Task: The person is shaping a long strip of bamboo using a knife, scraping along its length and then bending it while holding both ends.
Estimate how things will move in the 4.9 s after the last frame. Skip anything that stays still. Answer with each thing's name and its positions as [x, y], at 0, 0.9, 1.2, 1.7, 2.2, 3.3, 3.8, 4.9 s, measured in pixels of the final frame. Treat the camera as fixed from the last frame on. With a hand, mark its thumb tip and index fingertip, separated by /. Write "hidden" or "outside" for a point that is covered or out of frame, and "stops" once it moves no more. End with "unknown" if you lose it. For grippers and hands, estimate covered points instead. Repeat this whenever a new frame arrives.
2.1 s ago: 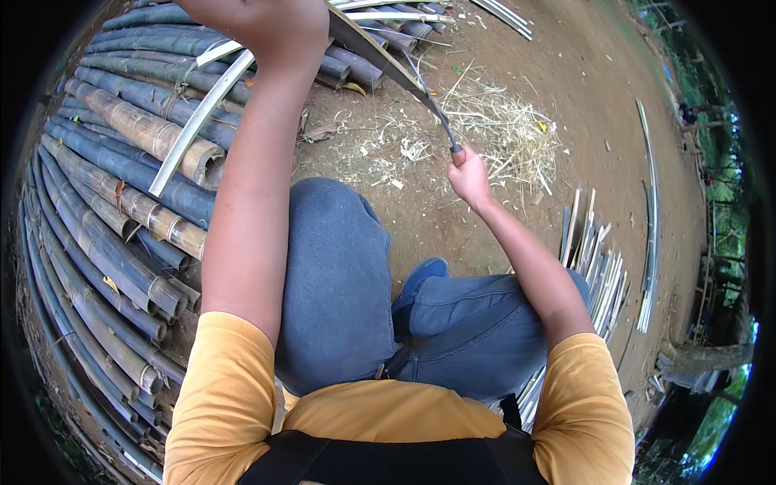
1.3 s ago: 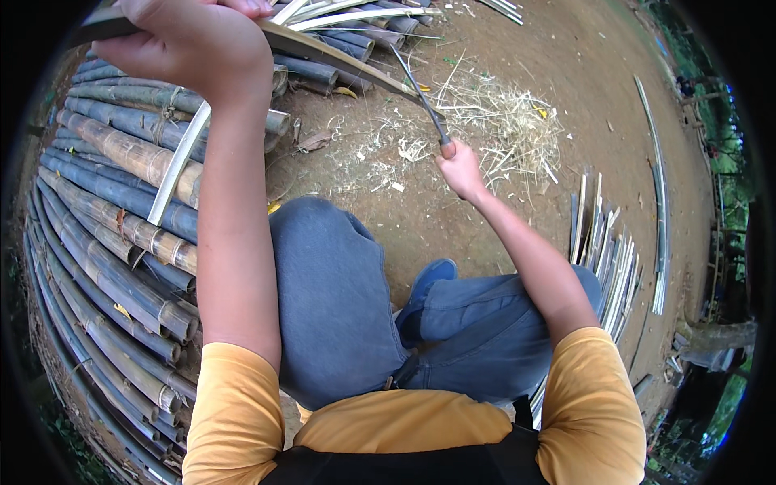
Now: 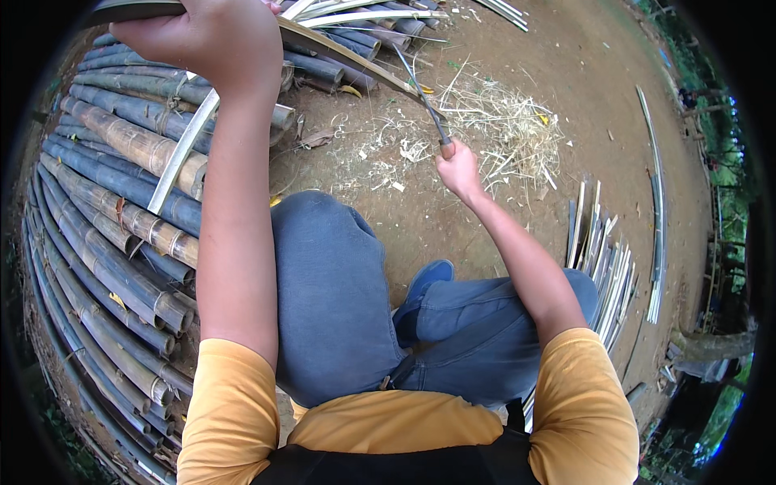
long dark bamboo strip: [318, 41] [314, 40] [318, 39] [305, 40] [296, 38] [270, 28] [259, 31] [270, 72]
long knife with wooden handle: [430, 109] [443, 121] [443, 119] [432, 120] [430, 119] [437, 102] [393, 99] [407, 110]
right hand: [444, 154]/[448, 158] [455, 150]/[455, 155] [457, 149]/[459, 153] [446, 153]/[448, 156] [448, 160]/[451, 156] [438, 141]/[441, 149] [408, 149]/[411, 149] [420, 133]/[419, 138]

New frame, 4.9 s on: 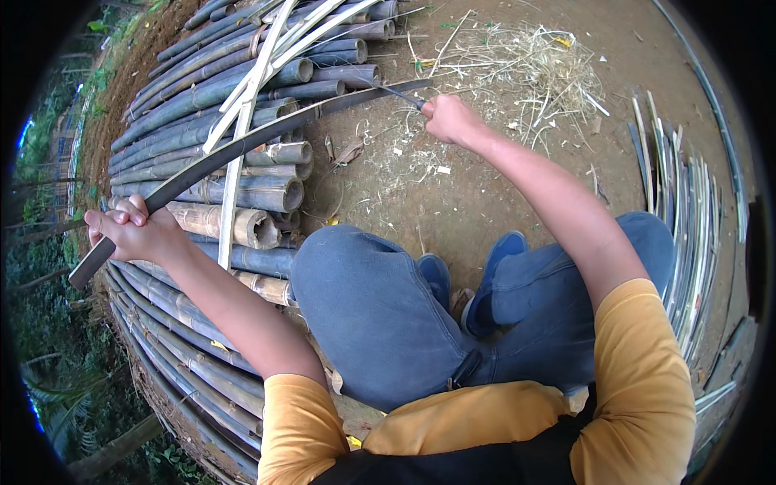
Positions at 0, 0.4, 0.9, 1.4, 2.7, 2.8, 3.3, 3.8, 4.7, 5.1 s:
long dark bamboo strip: [242, 144] [241, 149] [241, 148] [243, 144] [256, 138] [253, 140] [226, 109] [257, 90] [253, 115] [253, 119]
long knife with wooden handle: [406, 98] [378, 106] [415, 96] [424, 92] [428, 88] [433, 91] [506, 60] [510, 134] [493, 134] [483, 140]
left hand: [89, 213]/[98, 222] [102, 214]/[104, 229] [108, 210]/[107, 225] [109, 206]/[105, 221] [113, 206]/[109, 218] [113, 209]/[107, 220] [55, 160]/[52, 170] unknown
right hand: [429, 115]/[433, 119] [415, 124]/[417, 125] [436, 122]/[437, 121] [443, 118]/[444, 118] [455, 108]/[454, 111] [460, 105]/[462, 109] [554, 57]/[554, 57] [554, 149]/[556, 151] [526, 146]/[526, 148] [510, 155]/[513, 156]

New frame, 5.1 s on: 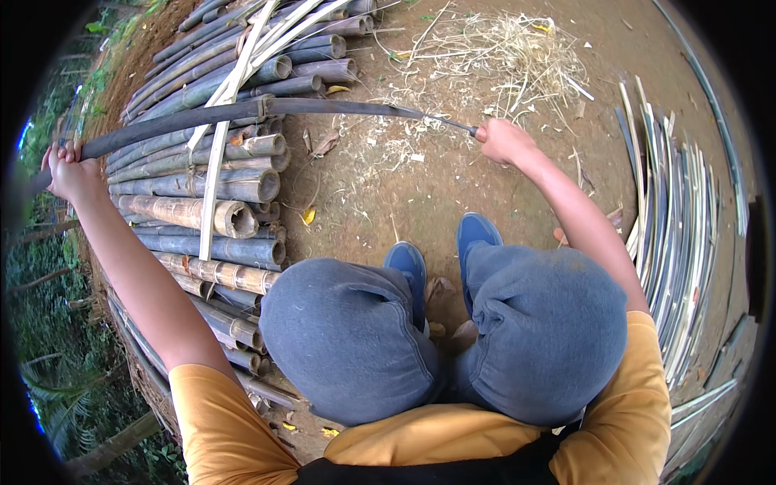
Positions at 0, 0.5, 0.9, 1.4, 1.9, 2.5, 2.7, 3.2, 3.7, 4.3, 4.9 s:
long dark bamboo strip: [228, 112] [232, 111] [231, 120] [230, 123] [229, 128] [244, 114] [247, 114] [246, 118] [281, 96] [250, 110] [246, 138]
long knife with wooden handle: [453, 124] [458, 128] [433, 121] [408, 105] [428, 113] [451, 119] [452, 130] [447, 121] [485, 139] [500, 139] [497, 135]
left hand: [59, 143]/[54, 151] [58, 148]/[55, 153] [55, 158]/[54, 167] [59, 166]/[56, 177] [66, 174]/[62, 186] [51, 158]/[48, 164] [45, 151]/[43, 156] [61, 154]/[57, 164] unknown
right hand: [481, 137]/[486, 139] [480, 144]/[486, 146] [459, 142]/[459, 138] [439, 99]/[436, 97] [451, 125]/[452, 123] [475, 140]/[474, 139] [477, 148]/[477, 145] [473, 134]/[471, 131] [501, 162]/[496, 153] [516, 162]/[518, 160] [516, 160]/[526, 164]

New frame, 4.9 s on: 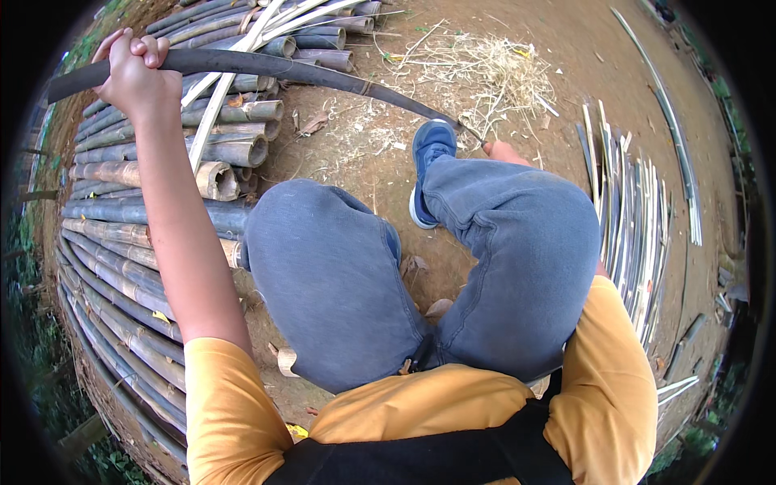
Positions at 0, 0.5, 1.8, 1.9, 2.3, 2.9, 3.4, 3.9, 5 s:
long dark bamboo strip: [291, 70] [294, 74] [302, 84] [303, 85] [299, 89] [296, 92] [302, 93] [316, 86] [309, 87]
long knife with wooden handle: [474, 135] [518, 151] [424, 108] [443, 112] [437, 119] [462, 134] [475, 140] [446, 121] [447, 124]
left hand: [133, 31]/[123, 36] [136, 35]/[129, 38] [98, 49]/[95, 52] [98, 50]/[96, 53] [93, 57]/[90, 62] [90, 60]/[87, 68] [94, 64]/[93, 73] [103, 50]/[99, 64] [102, 61]/[100, 67]
right hand: [489, 157]/[497, 162] [537, 173]/[541, 182] [455, 138]/[453, 144] [458, 140]/[457, 144] [465, 144]/[464, 145] [485, 157]/[484, 160] [493, 168]/[492, 170] [471, 158]/[468, 153] [472, 152]/[472, 153]

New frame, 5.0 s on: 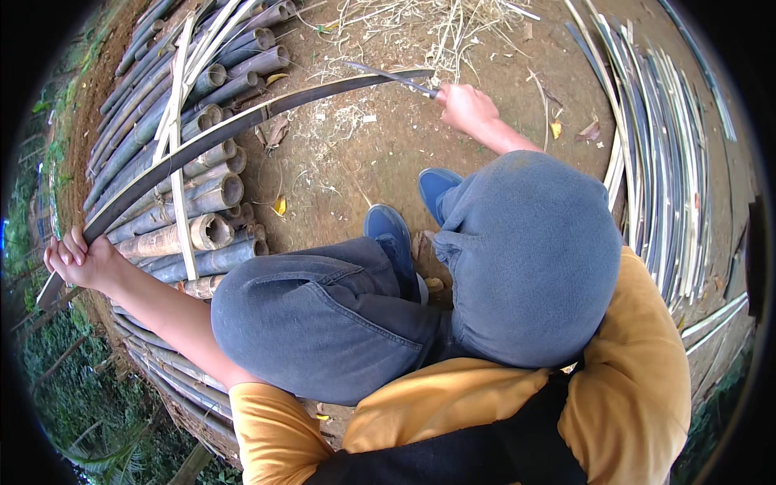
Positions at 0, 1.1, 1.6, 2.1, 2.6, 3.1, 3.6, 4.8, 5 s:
long knife with wooden handle: [403, 81] [424, 91] [461, 90] [446, 85] [452, 83] [445, 84] [439, 72] [459, 84] [446, 78]
left hand: [53, 241]/[55, 249] [53, 245]/[60, 259] [55, 247]/[61, 259] [58, 244]/[62, 262] [60, 243]/[64, 257] [57, 244]/[61, 265] [56, 250]/[67, 267] [63, 249]/[69, 263] [62, 254]/[69, 267]
right hand: [444, 102]/[445, 101] [474, 109]/[477, 110] [483, 108]/[484, 110] [472, 109]/[473, 111] [478, 102]/[482, 106] [475, 104]/[476, 107] [468, 89]/[471, 91] [483, 107]/[484, 111] [476, 105]/[479, 110]

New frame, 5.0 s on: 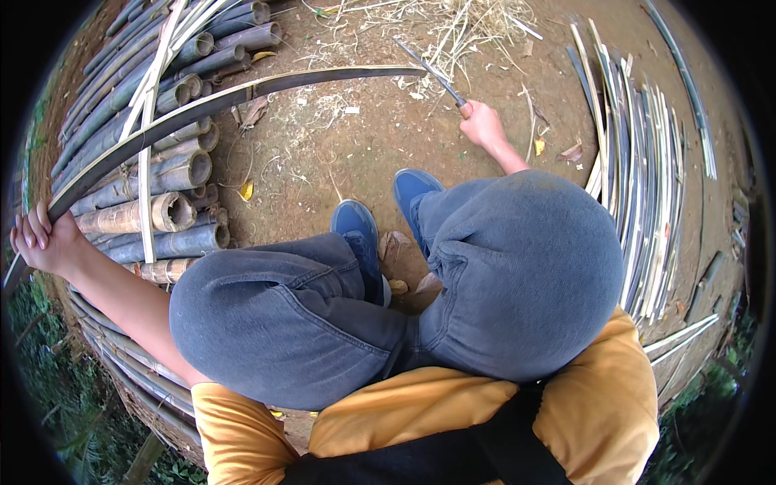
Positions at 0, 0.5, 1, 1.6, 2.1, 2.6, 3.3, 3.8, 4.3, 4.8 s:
long knife with wooden handle: [440, 79] [445, 83] [444, 86] [436, 67] [411, 83] [390, 76] [388, 78] [407, 78] [425, 82] [398, 86]
right hand: [466, 110]/[467, 116] [464, 106]/[463, 107] [465, 111]/[466, 113] [458, 108]/[462, 108] [445, 123]/[447, 118] [427, 117]/[427, 112] [429, 117]/[428, 112] [431, 112]/[431, 106] [445, 119]/[445, 113] [435, 129]/[435, 120]

